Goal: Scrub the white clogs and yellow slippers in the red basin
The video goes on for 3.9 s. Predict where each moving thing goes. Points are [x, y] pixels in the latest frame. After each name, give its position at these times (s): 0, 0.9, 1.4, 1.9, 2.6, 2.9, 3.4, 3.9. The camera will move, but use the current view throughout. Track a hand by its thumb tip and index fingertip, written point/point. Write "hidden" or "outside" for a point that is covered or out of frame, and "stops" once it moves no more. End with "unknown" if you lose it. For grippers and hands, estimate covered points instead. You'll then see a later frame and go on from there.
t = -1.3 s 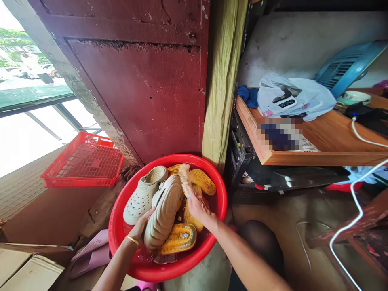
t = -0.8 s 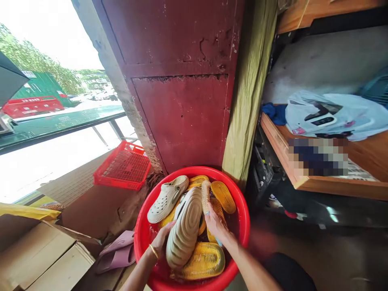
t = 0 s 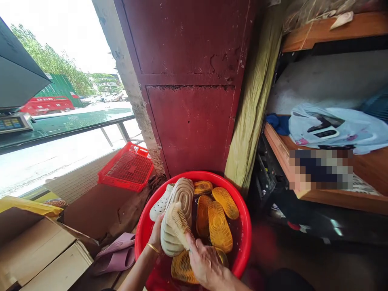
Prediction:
scrub brush with blue handle: [181, 226] [215, 207] [220, 212] [213, 233] [225, 197] [224, 196] [220, 202] [212, 205]
white clog: [177, 214] [190, 222] [186, 225] [189, 225] [200, 200] [193, 194] [191, 203] [191, 203]
yellow slipper with navy insole: [185, 268] [185, 268] [185, 268] [185, 268] [185, 268] [185, 268] [201, 261] [196, 235]
left hand: [169, 214]/[180, 213] [186, 236]/[178, 214] [182, 244]/[181, 219] [183, 238]/[193, 224] [190, 217]/[179, 196] [190, 207]/[183, 190] [190, 285]/[200, 250] [197, 245]/[196, 224]
right hand: [197, 250]/[187, 229] [218, 224]/[216, 209] [228, 234]/[220, 217] [221, 251]/[211, 237] [229, 216]/[226, 199] [228, 214]/[225, 198] [228, 223]/[222, 206] [217, 227]/[214, 209]

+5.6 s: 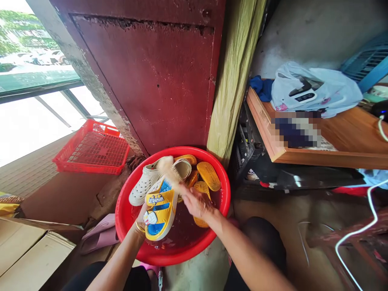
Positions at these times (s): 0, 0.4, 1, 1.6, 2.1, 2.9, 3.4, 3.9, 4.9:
scrub brush with blue handle: [174, 178] [169, 188] [179, 218] [184, 207] [168, 202] [210, 180] [203, 186] [201, 181] [205, 173]
yellow slipper with navy insole: hidden [158, 195] [151, 223] [158, 205] [143, 177] [184, 201] [182, 204] [180, 208] [151, 177]
right hand: [186, 197]/[180, 185] [191, 203]/[181, 192] [195, 220]/[187, 219] [190, 215]/[181, 209] [182, 218]/[171, 206] [218, 195]/[213, 183] [216, 199]/[208, 190] [212, 195]/[206, 184] [207, 191]/[209, 175]

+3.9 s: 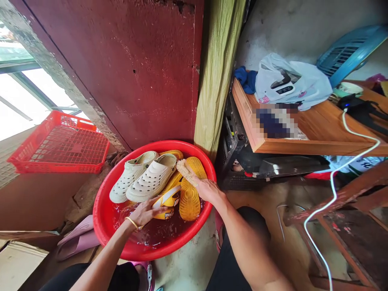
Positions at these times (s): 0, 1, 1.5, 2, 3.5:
scrub brush with blue handle: [188, 174] [191, 166] [185, 166] [189, 168] [162, 167]
yellow slipper with navy insole: [166, 201] [134, 172] stops
yellow slipper with teal insole: [189, 200] [189, 200] [187, 202] hidden [146, 185]
left hand: [167, 208]/[168, 201] [131, 165]/[117, 162] [189, 218]/[185, 197] unknown
right hand: [199, 187]/[193, 177] [194, 183]/[196, 167] [193, 182]/[196, 164] [198, 183]/[198, 168] [181, 191]/[169, 175]

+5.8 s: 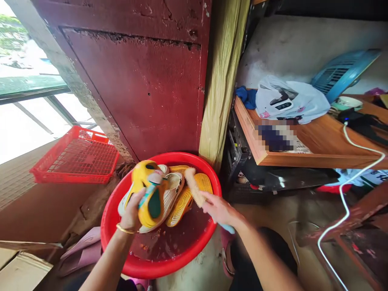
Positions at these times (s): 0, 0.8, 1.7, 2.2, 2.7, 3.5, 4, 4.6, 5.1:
scrub brush with blue handle: [196, 190] [195, 184] [184, 187] [208, 172] [209, 173] [211, 176] [204, 176] [186, 189] [174, 191]
yellow slipper with teal insole: [150, 194] [187, 213] [152, 186] [159, 179] [159, 177] [164, 179] stops
yellow slipper with green dinosaur: [204, 184] [204, 184] [204, 184] [204, 184] [204, 184] [201, 180] [194, 189] [83, 234] [119, 214]
left hand: [147, 192]/[152, 187] [186, 222]/[189, 208] [157, 194]/[152, 183] [153, 180]/[152, 177] [164, 190]/[160, 179] [209, 197]/[195, 189] [197, 193]/[195, 187] [153, 220]/[159, 200] [164, 214]/[164, 202]
right hand: [202, 208]/[196, 196] [200, 199]/[197, 187] [194, 206]/[188, 191] [204, 185]/[211, 170] unknown

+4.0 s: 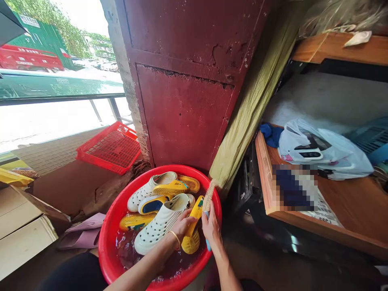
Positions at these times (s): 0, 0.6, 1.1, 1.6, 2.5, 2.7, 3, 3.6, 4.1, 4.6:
scrub brush with blue handle: [208, 202] [186, 210] [175, 207] [190, 217] [173, 235] [177, 213] [180, 210] [171, 242] [170, 262] [173, 247]
yellow slipper with green dinosaur: [193, 223] [125, 234] [139, 220] [155, 221] [153, 218] [153, 224] [144, 224] [153, 222] [157, 224] [149, 225]
left hand: [196, 219]/[196, 210] [148, 234]/[159, 213] [159, 230]/[163, 215] [166, 234]/[166, 215] [166, 236]/[168, 217] [168, 239]/[170, 220] [161, 227]/[166, 217] [164, 228]/[168, 217] [162, 225]/[167, 215] [163, 229]/[168, 215]
right hand: [206, 212]/[210, 200] [183, 224]/[188, 210] [180, 224]/[177, 212] [191, 231]/[188, 217] [179, 267]/[172, 240] [179, 239]/[175, 224] [176, 224]/[176, 212] [167, 233]/[165, 228] [174, 282]/[168, 278] [165, 234]/[165, 231]

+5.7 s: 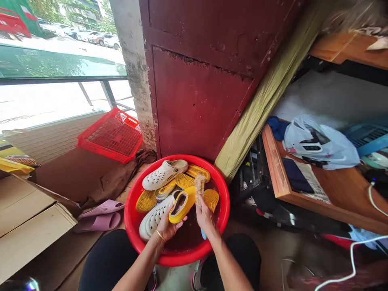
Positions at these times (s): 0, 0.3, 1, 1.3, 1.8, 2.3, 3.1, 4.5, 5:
scrub brush with blue handle: [199, 194] [189, 200] [195, 229] [195, 232] [197, 203] [202, 206] [184, 202] [203, 202] [213, 200]
yellow slipper with green dinosaur: [182, 205] [182, 205] [190, 204] [188, 203] [190, 205] [189, 207] [190, 210] [190, 222] [192, 224]
left hand: [176, 204]/[183, 204] [178, 206]/[183, 205] [188, 215]/[187, 201] [184, 219]/[186, 204] [184, 221]/[186, 208] [183, 216]/[183, 206] [184, 220]/[186, 211] [186, 224]/[188, 221] [186, 226]/[188, 219]
right hand: [198, 208]/[196, 195] [192, 221]/[189, 207] [192, 235]/[187, 228] [197, 242]/[190, 239] [201, 221]/[198, 208] [202, 221]/[200, 210] [194, 223]/[190, 208] [204, 218]/[201, 208] [210, 213]/[211, 203]

